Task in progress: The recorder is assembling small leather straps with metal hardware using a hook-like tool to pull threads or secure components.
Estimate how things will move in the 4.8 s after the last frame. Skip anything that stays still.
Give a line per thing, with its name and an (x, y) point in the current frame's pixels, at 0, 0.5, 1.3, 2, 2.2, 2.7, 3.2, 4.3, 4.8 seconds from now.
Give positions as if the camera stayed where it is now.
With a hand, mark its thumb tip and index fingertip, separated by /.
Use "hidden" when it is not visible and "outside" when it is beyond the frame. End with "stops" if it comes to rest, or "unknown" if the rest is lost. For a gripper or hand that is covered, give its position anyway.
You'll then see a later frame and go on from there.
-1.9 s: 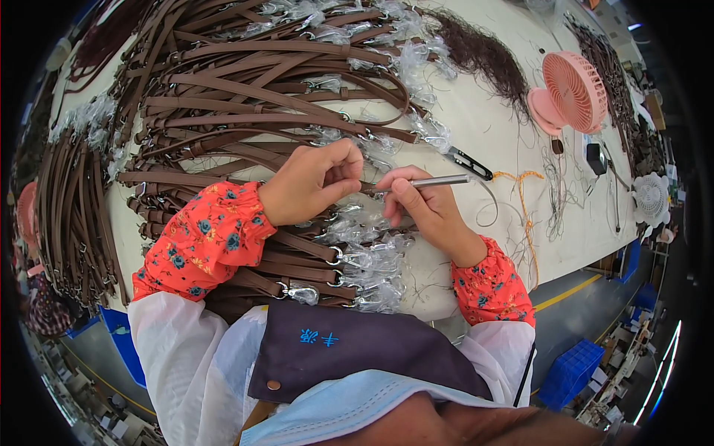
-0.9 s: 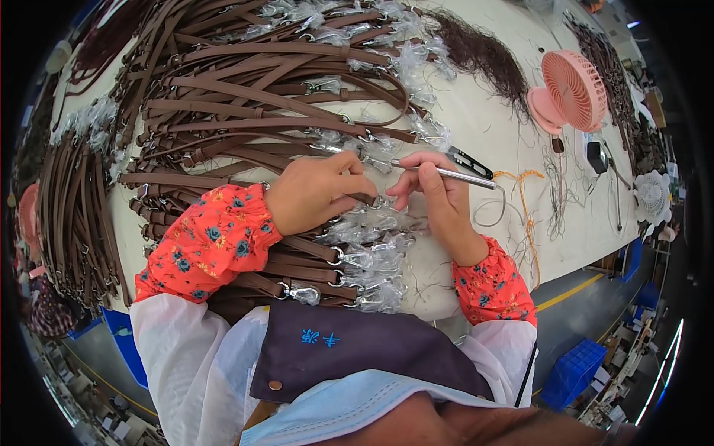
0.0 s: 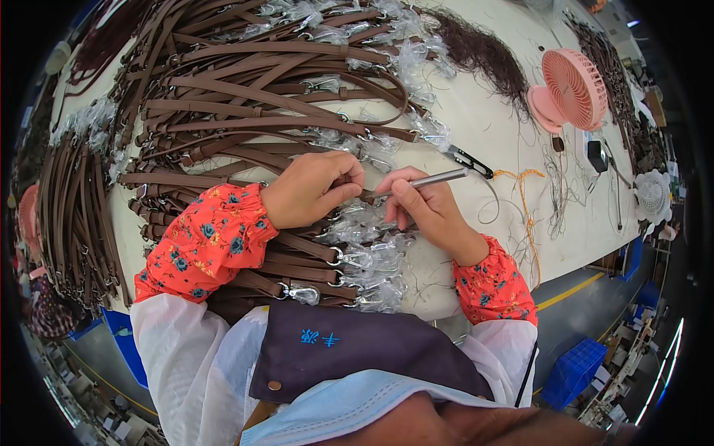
silver pen-shaped corded tool: (426, 181) (426, 181) (455, 164) (431, 176) (428, 178) (427, 178) (444, 174) (441, 181) (427, 209)
left hand: (355, 191)/(353, 184) (355, 192)/(352, 184) (359, 207)/(370, 199) (355, 180)/(351, 177) (356, 181)/(351, 178) (355, 184)/(351, 181) (346, 206)/(348, 193) (349, 193)/(349, 184) (348, 201)/(356, 187)
right hand: (396, 182)/(380, 193) (396, 182)/(379, 193) (439, 153)/(409, 157) (404, 174)/(383, 186) (401, 175)/(382, 186) (398, 177)/(380, 187) (422, 165)/(396, 165) (418, 174)/(394, 168) (399, 204)/(381, 187)

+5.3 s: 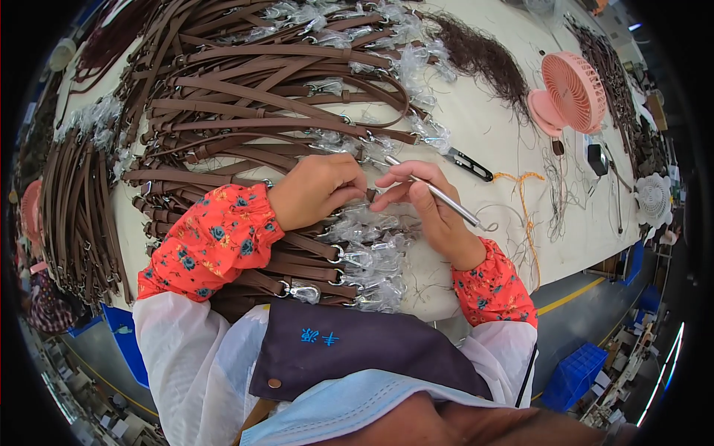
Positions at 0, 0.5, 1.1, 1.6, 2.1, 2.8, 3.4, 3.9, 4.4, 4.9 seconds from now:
silver pen-shaped corded tool: (435, 192) (409, 221) (435, 194) (425, 185) (424, 186) (435, 178) (434, 180) (430, 194) (436, 187) (424, 206)
brown leather strap with clasp: (367, 194) (358, 190) (363, 191) (363, 190) (364, 191) (367, 193) (358, 193) (357, 197) (360, 191) (341, 211)
left hand: (358, 197)/(359, 189) (346, 195)/(345, 186) (349, 187)/(346, 182) (352, 188)/(346, 182) (352, 189)/(347, 184) (356, 194)/(358, 183) (350, 174)/(344, 167) (337, 196)/(344, 181) (339, 194)/(341, 186) (318, 191)/(322, 182)
right hand: (419, 185)/(394, 169) (377, 216)/(367, 195) (408, 189)/(384, 183) (398, 182)/(379, 193) (394, 185)/(377, 194) (412, 172)/(388, 182) (410, 174)/(386, 183) (407, 186)/(389, 170) (413, 181)/(391, 167) (395, 204)/(375, 191)

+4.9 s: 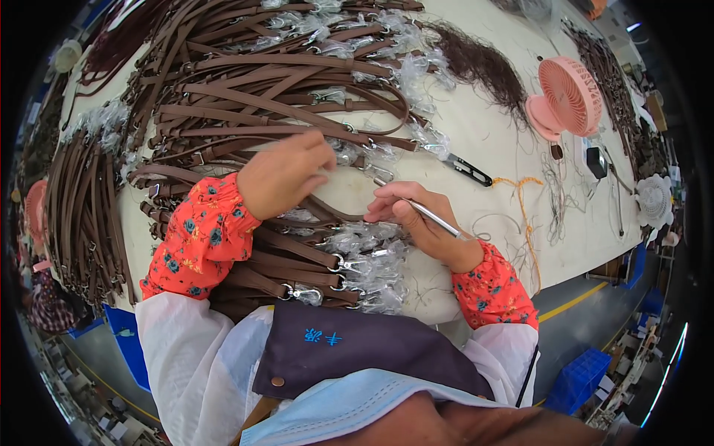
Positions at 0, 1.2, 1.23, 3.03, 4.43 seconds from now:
silver pen-shaped corded tool: (424, 211) (448, 178) (448, 178) (428, 186) (427, 187)
left hand: (322, 197)/(325, 189) (359, 193)/(368, 178) (360, 192)/(370, 179) (347, 184)/(357, 173) (350, 187)/(350, 178)
right hand: (396, 209)/(376, 196) (431, 173)/(403, 166) (431, 173)/(402, 166) (404, 181)/(382, 184) (401, 184)/(380, 187)

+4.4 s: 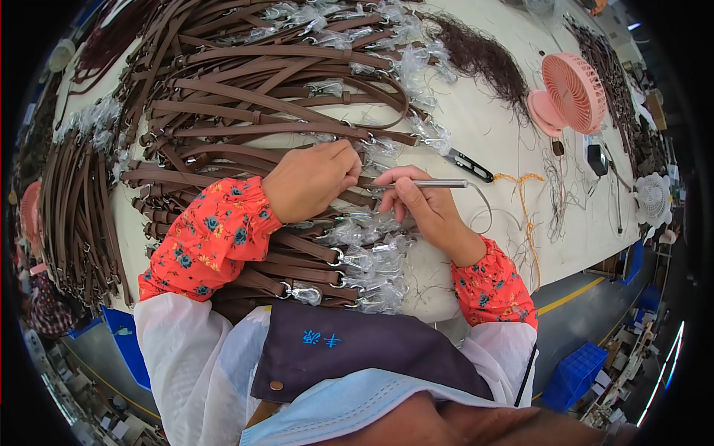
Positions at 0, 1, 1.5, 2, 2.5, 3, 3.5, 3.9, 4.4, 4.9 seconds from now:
silver pen-shaped corded tool: (427, 183) (436, 184) (443, 186) (442, 183) (445, 183) (429, 189) (423, 190) stops
left hand: (348, 182)/(348, 172) (343, 177)/(350, 160) (350, 188)/(350, 176) (355, 193)/(363, 172) (359, 197)/(360, 180) (354, 183)/(350, 176) (353, 180)/(346, 179) (351, 183)/(346, 180) stops
right hand: (402, 180)/(379, 182) (414, 177)/(388, 175) (420, 181)/(395, 170) (422, 177)/(395, 166) (426, 176)/(396, 168) (404, 187)/(382, 189) (395, 189)/(374, 189) stops

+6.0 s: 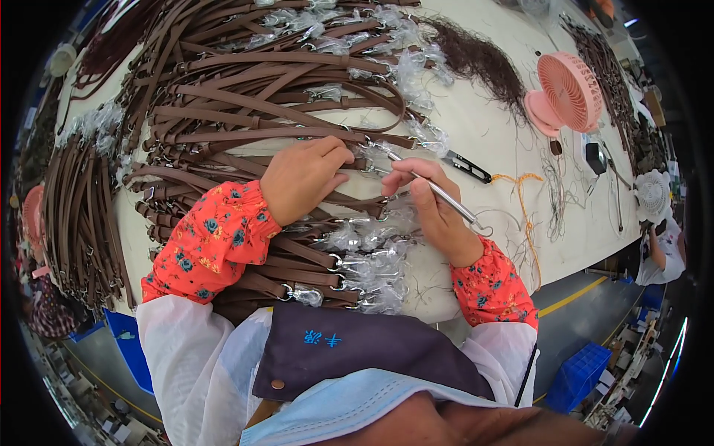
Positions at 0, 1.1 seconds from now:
brown leather strap with clasp: (356, 164) (355, 185)
right hand: (415, 183)/(394, 166) (398, 185)/(376, 187)

